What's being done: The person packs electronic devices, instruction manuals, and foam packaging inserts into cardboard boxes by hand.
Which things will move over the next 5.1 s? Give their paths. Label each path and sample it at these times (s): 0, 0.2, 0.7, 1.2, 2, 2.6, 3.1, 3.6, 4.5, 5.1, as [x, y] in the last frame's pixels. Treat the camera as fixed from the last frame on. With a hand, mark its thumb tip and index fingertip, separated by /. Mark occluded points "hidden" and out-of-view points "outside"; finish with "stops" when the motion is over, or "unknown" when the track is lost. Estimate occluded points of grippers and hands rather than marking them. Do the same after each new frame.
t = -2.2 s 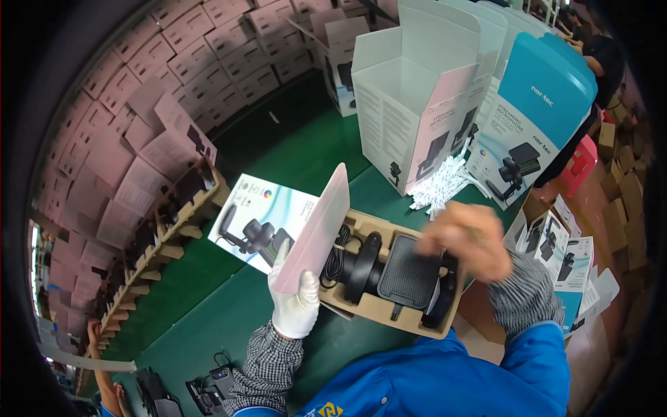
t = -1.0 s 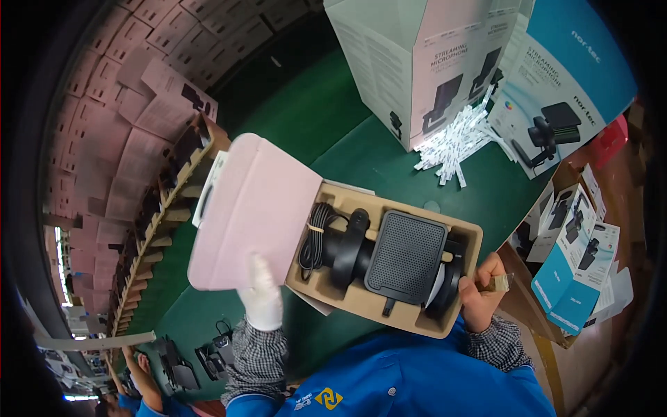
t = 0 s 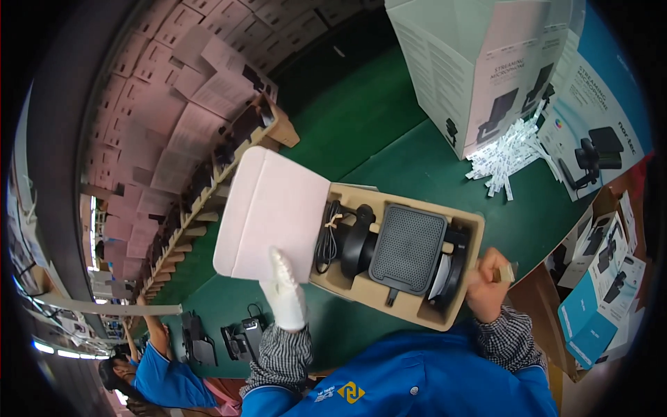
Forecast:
white and teal microphone box: [273, 216] [274, 211] [264, 236] [258, 222] [268, 226] [248, 230] [213, 207] outside [330, 15] [330, 15]
cardboard tray with microphone: [396, 255] [391, 247] [343, 280] [316, 270] [273, 279] [253, 257] [188, 240] hidden hidden hidden
small tool with taped handle: [505, 272] hidden hidden hidden [334, 335] [322, 294] [314, 263] [448, 272] [220, 121] [250, 39]
left hand: [273, 241]/[269, 229] [287, 249]/[277, 226] [264, 272]/[253, 249] [229, 265]/[224, 248] [220, 274]/[212, 257] [207, 272]/[206, 263] [119, 226]/[127, 224] outside [157, 107]/[153, 104] [142, 99]/[138, 91]
right hand: [473, 269]/[489, 274] [485, 204]/[482, 214] [408, 257]/[406, 266] [321, 259]/[332, 257] [306, 310]/[322, 321] [253, 267]/[250, 268] [297, 277]/[301, 290] [396, 302]/[413, 320] [220, 129]/[217, 134] [238, 48]/[245, 50]

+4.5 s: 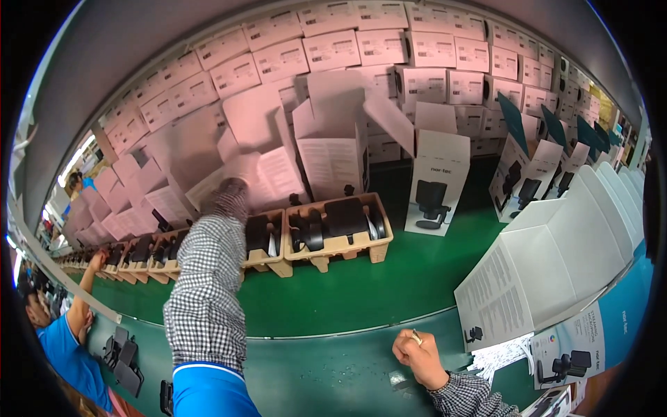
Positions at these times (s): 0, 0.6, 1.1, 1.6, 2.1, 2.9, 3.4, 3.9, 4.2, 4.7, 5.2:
white and teal microphone box: [333, 156] [333, 156] [352, 163] [400, 363] [431, 394] outside [424, 416] [432, 403] [412, 390] [405, 412] [387, 408]
white and teal microphone box: [266, 167] [263, 167] [254, 189] stops
cardboard tray with microphone: [337, 227] [337, 227] [390, 309] outside outside outside outside outside outside outside outside
small tool with taped handle: [416, 337] [445, 229] [463, 354] outside hidden hidden hidden hidden hidden hidden outside
left hand: [267, 167]/[264, 157] [265, 151]/[266, 135] [344, 180]/[344, 179] outside/[368, 410] outside/[395, 409] outside outside outside/[406, 408] outside/[391, 399] outside outside
right hand: [411, 344]/[411, 351] [429, 227]/[432, 235] [432, 356]/[443, 355] outside unknown

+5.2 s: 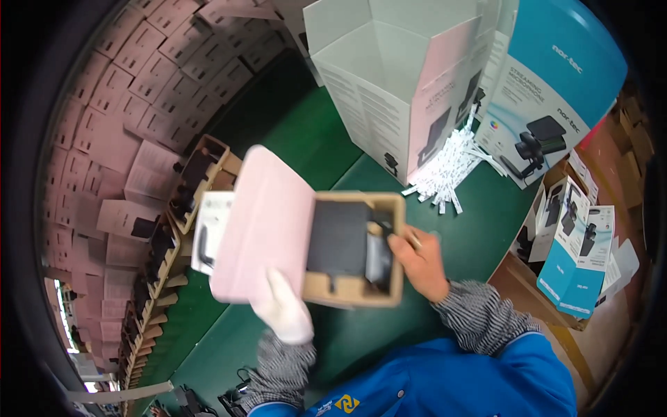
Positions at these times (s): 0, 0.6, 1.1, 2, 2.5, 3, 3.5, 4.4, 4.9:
white and teal microphone box: [250, 229] [267, 250] [239, 100] [272, 52] stops
white and teal microphone box: [153, 170] [153, 170] [153, 170] [129, 153] [131, 137] [228, 246] [228, 241] [275, 263] [268, 268]
cardboard tray with microphone: [344, 248] [330, 252] [200, 44] hidden hidden hidden hidden hidden hidden
cardboard tray with microphone: [200, 177] [200, 177] [168, 169] [144, 163] [184, 255] [319, 359] [366, 382] [399, 346] [330, 291]
small tool with taped handle: [414, 241] [353, 259] [251, 187] [164, 118] [221, 265] [474, 315] hidden hidden [341, 332]
left hand: [272, 273]/[264, 260] [291, 291]/[274, 273] [107, 107]/[116, 117] [97, 164]/[87, 154] [105, 196]/[103, 193] [239, 360]/[217, 345] [175, 352]/[157, 326] [328, 390]/[302, 363] [310, 371]/[289, 346]
right hand: [398, 247]/[404, 260] [333, 260]/[329, 264] outside [160, 131]/[165, 132] [212, 282]/[213, 282] [439, 305]/[443, 316] [490, 371]/[483, 366] [488, 307]/[479, 316] [321, 340]/[313, 341]

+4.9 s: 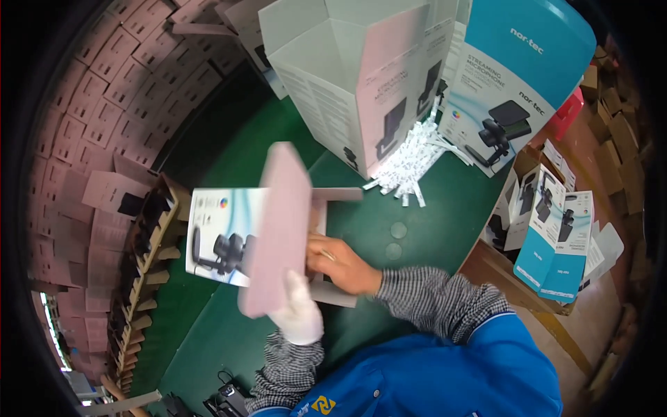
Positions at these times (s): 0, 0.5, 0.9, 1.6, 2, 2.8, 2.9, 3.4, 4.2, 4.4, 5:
white and teal microphone box: [255, 235] [207, 101] [244, 72] stops
white and teal microphone box: [115, 195] [115, 195] [115, 195] [116, 166] [186, 227] [217, 223] [243, 215] [241, 246] [236, 249] [238, 254] [235, 255]
cardboard tray with microphone: [158, 217] [158, 217] [158, 217] [190, 208] [339, 270] [409, 271] [420, 278] [382, 287] [370, 281] [375, 278] [372, 285]
small tool with taped handle: [327, 254] [313, 256] [150, 206] [95, 221] [343, 395] [447, 340] [457, 333] [495, 299] hidden hidden [297, 396]
left hand: [305, 273]/[288, 247] [129, 117]/[130, 128] [105, 98]/[113, 102] [58, 222]/[55, 218] [154, 349]/[143, 335] [149, 340]/[138, 318] [172, 334]/[163, 310] [284, 363]/[257, 329] [242, 334]/[223, 311] [244, 341]/[221, 318] [242, 375]/[223, 353]
right hand: [310, 261]/[303, 265] [284, 270]/[301, 282] [148, 219]/[153, 228] [102, 251]/[100, 238] [315, 384]/[314, 369] [498, 338]/[480, 334] [524, 327]/[514, 323] [487, 314]/[477, 313] [431, 283]/[420, 290] [419, 297]/[426, 301] [283, 389]/[282, 379]

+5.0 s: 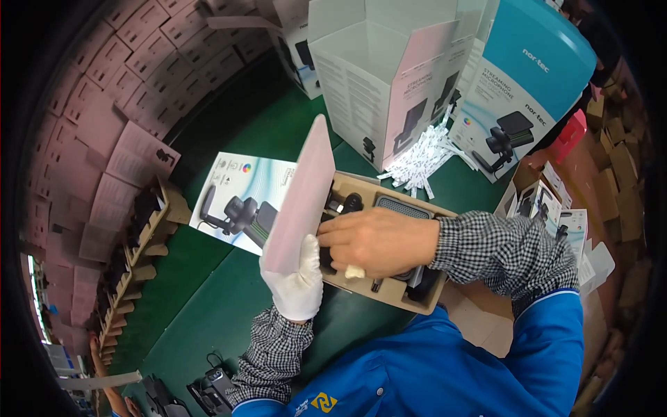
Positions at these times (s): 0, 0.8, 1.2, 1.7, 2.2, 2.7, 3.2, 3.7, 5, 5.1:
white and teal microphone box: [261, 208] [248, 172] [236, 74] [253, 49] stops
white and teal microphone box: [143, 156] [143, 156] [143, 156] [133, 141] [113, 162] [211, 164] [207, 199] [240, 206] [249, 237] [250, 239]
cardboard tray with microphone: [386, 250] [254, 195] hidden hidden hidden hidden hidden hidden hidden hidden
cardboard tray with microphone: [153, 214] [153, 214] [153, 214] [153, 214] [174, 189] [328, 240] [334, 265] [410, 280] [345, 267] [347, 267]
small tool with taped handle: [355, 272] [365, 242] [316, 237] [136, 176] [99, 213] [314, 327] hidden hidden hidden hidden
left hand: [312, 239]/[296, 218] [211, 190]/[203, 173] [135, 61]/[152, 65] [84, 143]/[74, 139] [63, 216]/[66, 216] [108, 267]/[108, 261] [169, 323]/[160, 317] [163, 334]/[130, 305] [273, 325]/[256, 295] [275, 326]/[264, 297]
right hand: [344, 262]/[343, 254] [335, 241]/[330, 257] [275, 241]/[281, 270] [134, 186]/[141, 189] [102, 227]/[104, 227] [295, 331]/[295, 322] [325, 232]/[322, 241] [505, 327]/[488, 322] [414, 274]/[414, 281] [402, 319]/[413, 324]

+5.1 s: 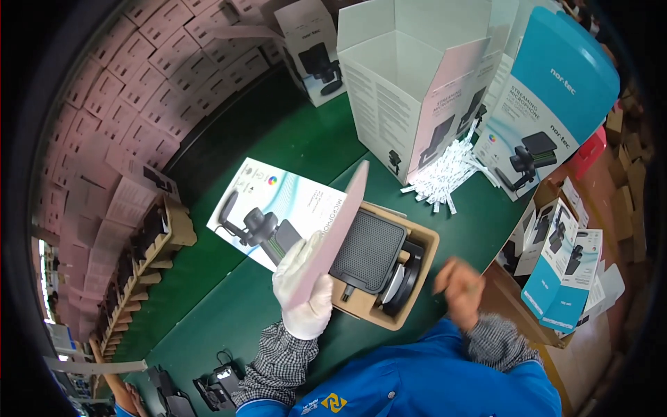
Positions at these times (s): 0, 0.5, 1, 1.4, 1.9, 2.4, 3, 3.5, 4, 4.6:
white and teal microphone box: [287, 224] [218, 203] [137, 85] [276, 69] stops
white and teal microphone box: [141, 190] [141, 190] [141, 190] [83, 196] [77, 196] [141, 249] [142, 259] [245, 293] [245, 317] [216, 294]
cardboard tray with microphone: [375, 263] [259, 227] hidden hidden hidden hidden hidden hidden hidden hidden
cardboard tray with microphone: [162, 229] [162, 229] [162, 229] [162, 229] [170, 220] [327, 279] [349, 293] [418, 316] [375, 296] [360, 295]
small tool with taped handle: hidden [347, 248] [249, 295] [138, 206] [114, 214] [298, 340] hidden hidden [467, 312] [311, 355]
left hand: [332, 275]/[324, 249] [207, 211]/[199, 197] [119, 80]/[128, 78] [88, 176]/[83, 171] [86, 222]/[87, 222] [157, 283]/[150, 272] [149, 300]/[132, 273] [275, 349]/[263, 315] [270, 368]/[263, 318] [220, 341]/[223, 301]
right hand: [441, 284]/[448, 292] [326, 261]/[338, 259] [230, 303]/[230, 298] [138, 212]/[143, 214] [114, 233]/[115, 228] [277, 348]/[292, 352] [361, 290]/[353, 280] [508, 355]/[498, 346] [454, 325]/[442, 320] [318, 349]/[321, 338]

